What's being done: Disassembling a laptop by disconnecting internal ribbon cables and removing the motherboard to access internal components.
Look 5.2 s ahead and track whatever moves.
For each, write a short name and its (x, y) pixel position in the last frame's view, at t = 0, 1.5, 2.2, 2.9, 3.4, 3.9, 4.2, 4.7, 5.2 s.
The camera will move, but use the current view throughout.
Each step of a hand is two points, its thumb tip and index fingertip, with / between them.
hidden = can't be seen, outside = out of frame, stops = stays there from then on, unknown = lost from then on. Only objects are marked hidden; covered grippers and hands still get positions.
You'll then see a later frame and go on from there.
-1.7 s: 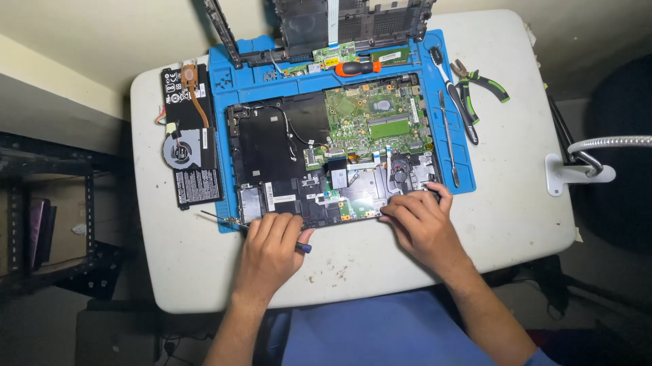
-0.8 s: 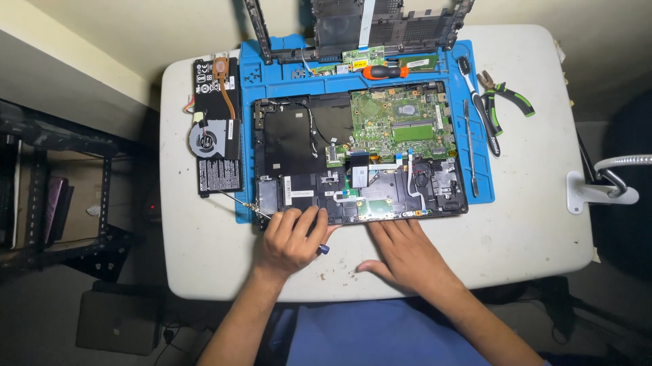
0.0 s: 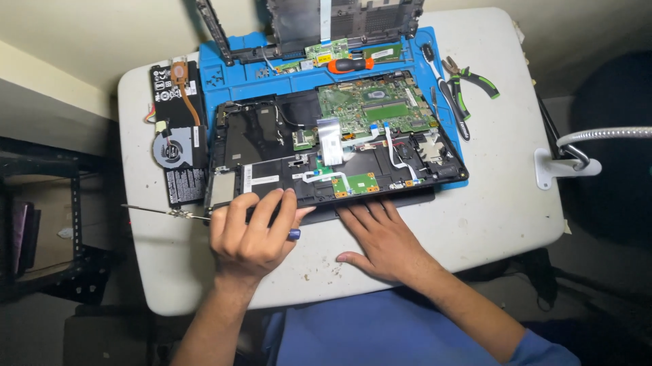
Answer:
open black laptop chassis: (331, 140) (331, 145) (322, 155) stops
thin blue-handled screwdriver: (212, 220) (218, 221) (242, 234) stops
narrow white ribbon cable with blue tip: (393, 156) (392, 161) (382, 176) stops
left hand: (306, 205)/(290, 196) (312, 212)/(282, 208) (315, 229)/(295, 223) (315, 226)/(297, 213) (316, 226)/(297, 213) (315, 225)/(297, 213) stops
right hand: (336, 259)/(338, 209) (337, 256)/(339, 208) (384, 209)/(379, 204) (394, 83)/(390, 73) (412, 85)/(389, 71) (414, 80)/(391, 71) (399, 76)/(393, 76) (394, 68)/(395, 74) (380, 67)/(376, 51)

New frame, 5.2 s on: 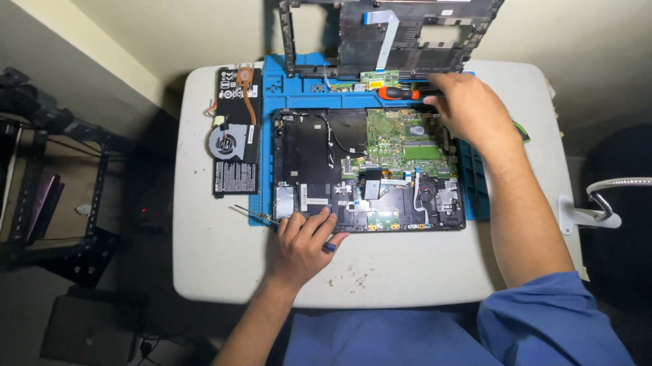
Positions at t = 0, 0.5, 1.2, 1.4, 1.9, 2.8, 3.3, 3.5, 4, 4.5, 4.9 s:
right hand: (431, 98)/(429, 84) (278, 128)/(280, 109) (282, 115)/(286, 119) (282, 112)/(289, 118) (273, 104)/(277, 80) (415, 121)/(415, 114) (394, 116)/(400, 113) (393, 115)/(398, 111) (394, 113)/(399, 108) (394, 109)/(399, 104) (395, 107)/(401, 104)

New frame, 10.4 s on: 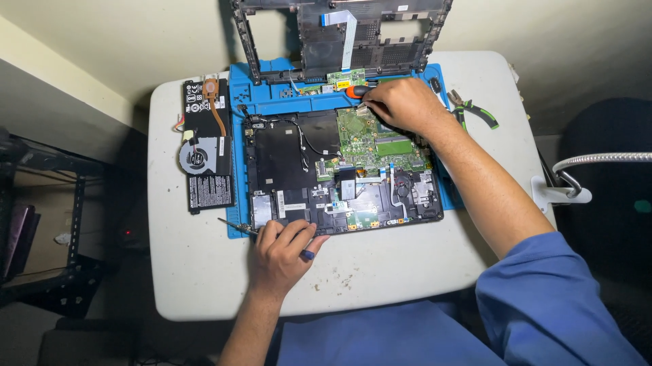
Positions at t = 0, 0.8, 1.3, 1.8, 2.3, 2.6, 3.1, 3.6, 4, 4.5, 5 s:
thin blue-handled screwdriver: (262, 236) (262, 235) (262, 236) (264, 207) (271, 170) (273, 167) (277, 169) (276, 168) (276, 172) stops
left hand: (326, 237)/(314, 230) (325, 237)/(314, 231) (326, 236)/(314, 229) (322, 199)/(313, 186) (320, 181)/(327, 160) (316, 180)/(326, 157) (312, 181)/(327, 152) (312, 179)/(324, 151) (310, 181)/(325, 156) (311, 187)/(326, 161) (313, 183)/(326, 161)
right hand: (369, 106)/(368, 104) (363, 98)/(364, 95) (395, 148)/(395, 133) (427, 164)/(430, 156) (425, 170)/(430, 160) (425, 169)/(431, 160) (425, 171)/(432, 160) (432, 172)/(438, 159) (426, 171)/(433, 156) (417, 170)/(421, 168) (405, 170)/(409, 171)

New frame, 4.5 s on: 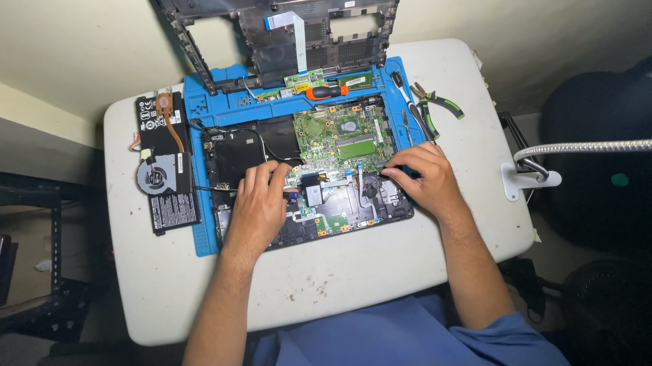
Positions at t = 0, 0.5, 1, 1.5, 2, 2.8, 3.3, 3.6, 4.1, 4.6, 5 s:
right hand: (383, 170)/(387, 168) (371, 171)/(374, 171) (371, 172)/(374, 170) (373, 171)/(377, 171) (365, 171)/(366, 167) (369, 173)/(369, 173) (369, 169)/(369, 172) (373, 170)/(372, 171) (372, 171)/(372, 172) (367, 173)/(364, 175) (366, 171)/(364, 176)

